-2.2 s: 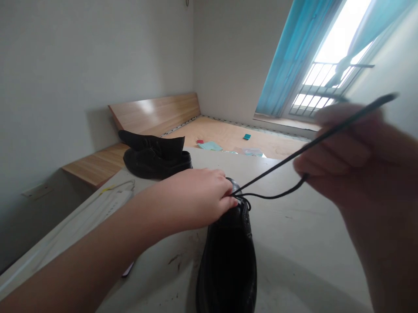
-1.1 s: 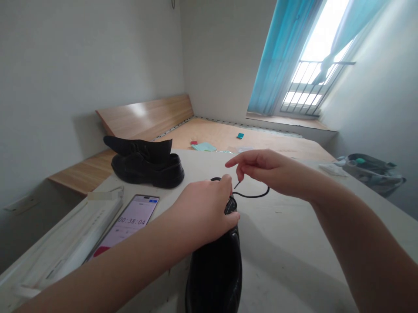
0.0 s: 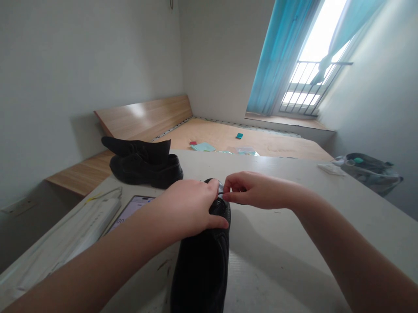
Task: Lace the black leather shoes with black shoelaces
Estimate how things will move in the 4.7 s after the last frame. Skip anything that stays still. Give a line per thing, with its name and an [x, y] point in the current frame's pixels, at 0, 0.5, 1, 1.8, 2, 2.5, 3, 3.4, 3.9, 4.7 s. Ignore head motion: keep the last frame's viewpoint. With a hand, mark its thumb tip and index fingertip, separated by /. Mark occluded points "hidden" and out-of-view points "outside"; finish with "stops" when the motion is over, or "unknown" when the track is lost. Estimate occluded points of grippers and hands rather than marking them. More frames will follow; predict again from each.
black shoelace: [223, 197] [219, 199] [219, 195] [221, 188] [243, 180] [219, 200] [219, 192] [221, 192] [217, 192] [230, 194]
left hand: [227, 222]/[212, 205] [218, 174]/[214, 182] [218, 181]/[214, 190] [230, 150]/[240, 161] [239, 160]/[272, 148] [210, 195]/[200, 203] [213, 194]/[206, 193] [214, 188]/[213, 179] [213, 144]/[218, 140] [219, 189]/[201, 206]
right hand: [223, 199]/[230, 202] [229, 204]/[239, 207] [229, 192]/[235, 194] [229, 197]/[237, 200] [226, 193]/[230, 194] [224, 182]/[230, 187] [224, 181]/[226, 184] [219, 175]/[222, 184] [218, 174]/[221, 179] [236, 188]/[223, 179]

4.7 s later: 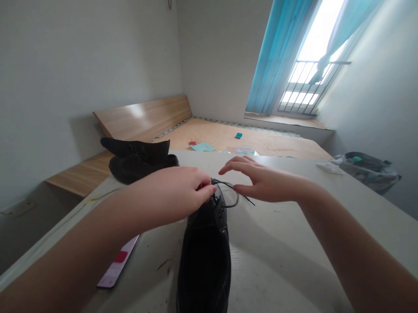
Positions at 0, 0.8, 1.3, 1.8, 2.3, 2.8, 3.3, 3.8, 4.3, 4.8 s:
black shoelace: [229, 193] [251, 176] [238, 181] [224, 198] [228, 193] [227, 204] [227, 197] [228, 209] [229, 201] [225, 198]
left hand: [218, 188]/[200, 205] [224, 199]/[208, 215] [215, 209]/[215, 205] [210, 211]/[207, 212] [209, 214]/[210, 215] [210, 214]/[209, 215] [210, 214]/[210, 216] [215, 215]/[210, 217] stops
right hand: [235, 188]/[222, 179] [284, 107]/[284, 122] [224, 160]/[214, 160] [231, 205]/[227, 204] [237, 188]/[237, 193] [227, 206]/[231, 207] [234, 194]/[238, 196] [228, 207]/[230, 209] [241, 203]/[244, 205] [226, 211]/[232, 210]

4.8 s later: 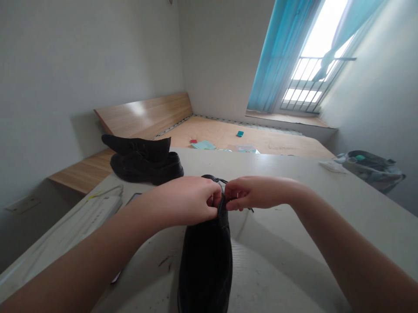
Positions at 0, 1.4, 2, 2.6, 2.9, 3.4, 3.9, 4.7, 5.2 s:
black shoelace: [226, 197] [240, 202] [240, 203] [240, 202] [243, 204] [240, 200] [240, 202] [240, 204] [242, 207]
right hand: [227, 209]/[233, 208] [232, 200]/[237, 202] [234, 204]/[238, 205] [234, 201]/[239, 202] [228, 198]/[236, 199] [228, 197]/[236, 199] [234, 200]/[238, 202] [233, 201]/[237, 203] [234, 205]/[237, 207]

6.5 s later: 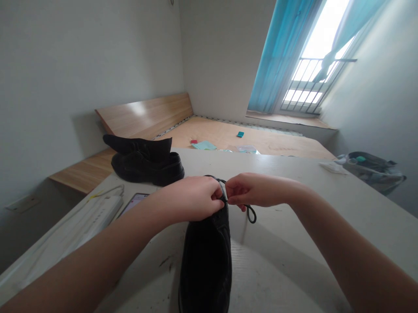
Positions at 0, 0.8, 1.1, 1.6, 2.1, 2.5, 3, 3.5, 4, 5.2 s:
black shoelace: [243, 207] [245, 207] [242, 212] [229, 190] [229, 193] [228, 193] [224, 189] [222, 184] [224, 173] [234, 180]
left hand: [221, 204]/[215, 212] [221, 198]/[218, 206] [221, 192]/[219, 200] [231, 150]/[229, 160] [223, 172]/[212, 187] [206, 191]/[200, 197] [211, 160]/[207, 170] [222, 106]/[224, 144] [217, 152]/[218, 135] [237, 166]/[246, 171]
right hand: [231, 204]/[235, 206] [229, 206]/[235, 206] [229, 202]/[235, 204] [232, 148]/[239, 181] [225, 163]/[235, 184] [224, 166]/[230, 185] [224, 165]/[230, 180] [221, 170]/[221, 179] [222, 191]/[231, 200] [238, 143]/[238, 155]

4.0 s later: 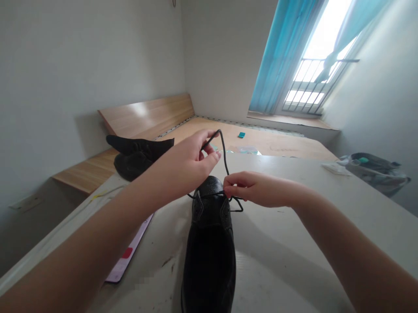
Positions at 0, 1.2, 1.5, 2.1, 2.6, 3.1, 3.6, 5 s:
black shoelace: [226, 174] [236, 181] [237, 176] [234, 180] [237, 181] [237, 180] [236, 182] [236, 184]
left hand: [219, 153]/[220, 136] [239, 167]/[248, 172] [236, 155]/[249, 148] [237, 124]/[254, 113] [247, 143]/[245, 147] [250, 139]/[252, 140] [246, 140]/[253, 149] [244, 140]/[247, 153]
right hand: [224, 192]/[233, 200] [241, 144]/[241, 156] [255, 135]/[251, 144] [251, 140]/[248, 139] [248, 138]/[248, 153] [241, 143]/[244, 161] [240, 148]/[237, 163] [237, 148]/[244, 172]

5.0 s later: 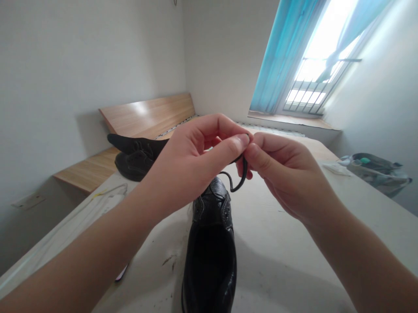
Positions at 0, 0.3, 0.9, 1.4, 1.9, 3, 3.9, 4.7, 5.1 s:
black shoelace: [238, 183] [237, 183] [235, 180] [225, 183] [222, 185] [223, 183] [224, 187] [227, 187] hidden
left hand: [246, 139]/[249, 152] [248, 140]/[252, 151] [247, 140]/[248, 144] [230, 141]/[248, 146] [217, 188]/[216, 194] [213, 178]/[210, 189] [207, 191]/[201, 198] [200, 194]/[201, 183] [201, 180]/[205, 164]
right hand: [240, 147]/[246, 171] [242, 145]/[245, 169] [238, 145]/[223, 166] [230, 172]/[236, 188] [231, 181]/[237, 190] [232, 169]/[236, 180] [229, 169]/[238, 180] [214, 181]/[217, 181] unknown

